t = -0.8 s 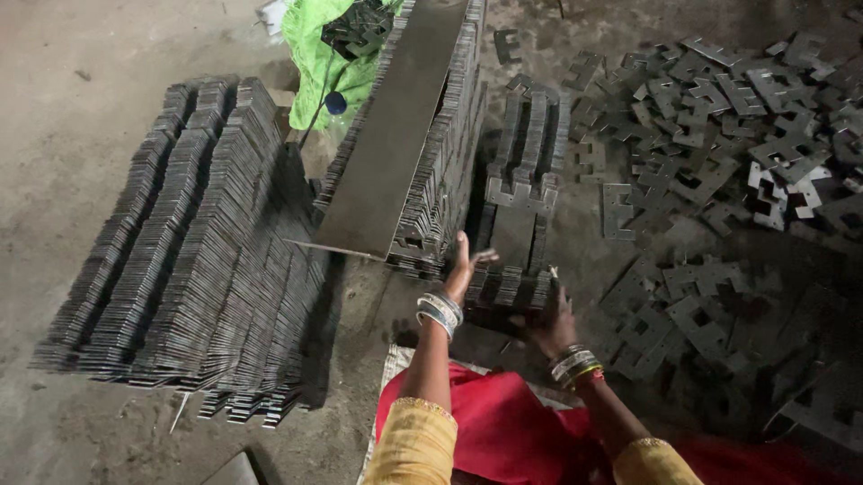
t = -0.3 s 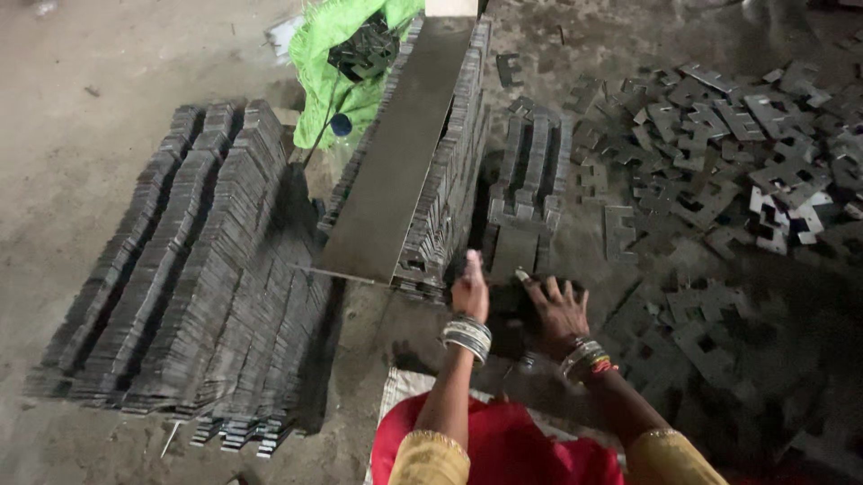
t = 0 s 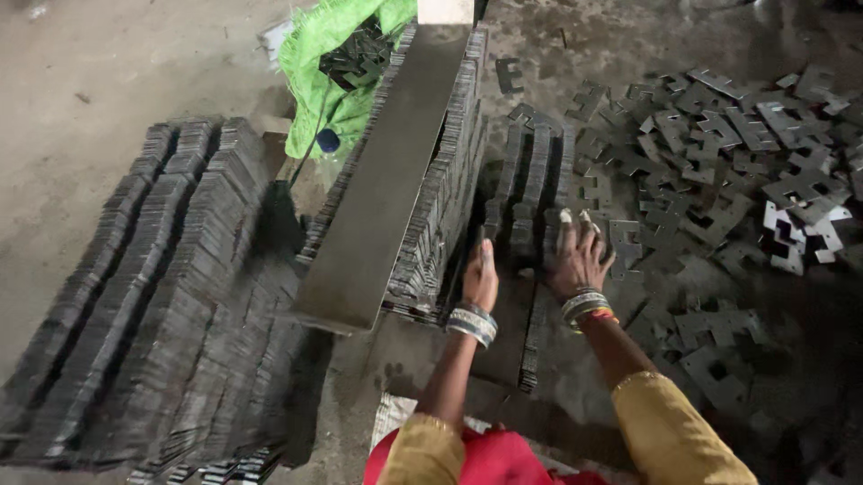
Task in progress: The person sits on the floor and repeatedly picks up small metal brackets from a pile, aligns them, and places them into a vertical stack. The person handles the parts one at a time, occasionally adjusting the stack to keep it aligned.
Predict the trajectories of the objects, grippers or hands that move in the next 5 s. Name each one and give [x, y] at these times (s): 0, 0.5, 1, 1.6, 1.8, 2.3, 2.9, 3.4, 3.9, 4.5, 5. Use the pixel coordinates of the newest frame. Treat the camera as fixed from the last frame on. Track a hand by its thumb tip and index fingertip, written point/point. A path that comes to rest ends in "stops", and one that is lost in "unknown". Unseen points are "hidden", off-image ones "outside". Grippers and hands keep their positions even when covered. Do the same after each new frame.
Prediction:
left hand: [490, 244]/[485, 251] [475, 201]/[480, 195] [527, 280]/[509, 261] [532, 398]/[528, 392] [544, 395]/[538, 389] [544, 394]/[536, 392] [537, 385]/[526, 380] [501, 395]/[499, 373] [508, 374]/[498, 342] [487, 362]/[459, 370] [542, 391]/[498, 390]
right hand: [549, 264]/[569, 225] [522, 271]/[570, 218] [521, 266]/[540, 219] [520, 265]/[524, 228] [520, 264]/[522, 227] [510, 260]/[511, 229] [518, 264]/[515, 231] [667, 352]/[683, 318] [677, 398]/[702, 379] [696, 416]/[721, 400] [717, 442]/[736, 422]

